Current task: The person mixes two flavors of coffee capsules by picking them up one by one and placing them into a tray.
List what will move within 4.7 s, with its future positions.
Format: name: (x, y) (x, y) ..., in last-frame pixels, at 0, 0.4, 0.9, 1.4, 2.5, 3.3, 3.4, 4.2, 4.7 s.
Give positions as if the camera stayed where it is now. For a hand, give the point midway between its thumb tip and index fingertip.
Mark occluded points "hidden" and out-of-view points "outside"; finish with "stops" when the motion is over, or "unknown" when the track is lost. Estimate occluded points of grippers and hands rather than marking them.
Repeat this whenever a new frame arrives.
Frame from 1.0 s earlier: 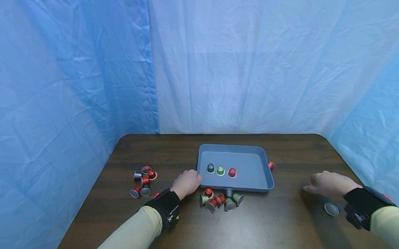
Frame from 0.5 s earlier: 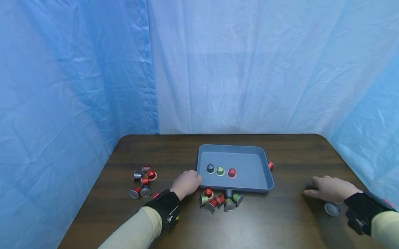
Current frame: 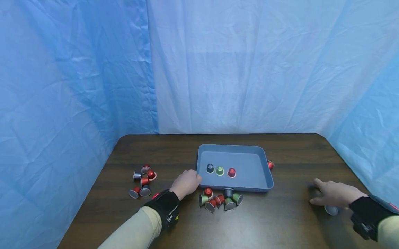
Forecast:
dark gray coffee capsule: (332, 210) (332, 210) (332, 212) (319, 197) (306, 181) (294, 171) (292, 170) hidden hidden

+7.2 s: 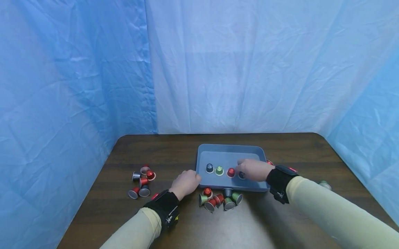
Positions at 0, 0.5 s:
right hand: (236, 177) (240, 169)

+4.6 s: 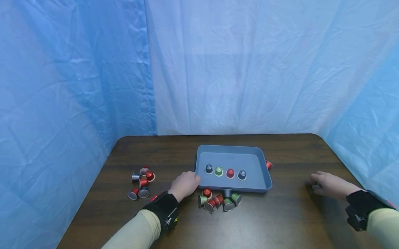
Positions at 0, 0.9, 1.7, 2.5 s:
green coffee capsule: (316, 185) hidden (311, 168) (292, 154)
right hand: (309, 188) (305, 180) (300, 173) (284, 156)

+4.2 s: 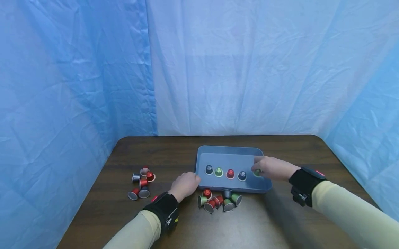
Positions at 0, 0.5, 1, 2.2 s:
right hand: (252, 175) (249, 177) (248, 178) (262, 158)

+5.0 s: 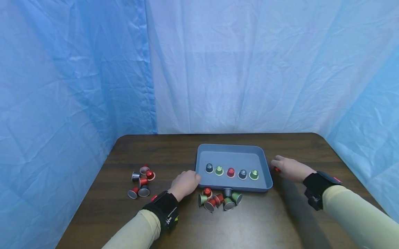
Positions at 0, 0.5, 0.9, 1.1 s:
red coffee capsule: (277, 169) (277, 163) (275, 159) (274, 156)
right hand: (271, 173) (272, 168) (271, 162) (270, 160)

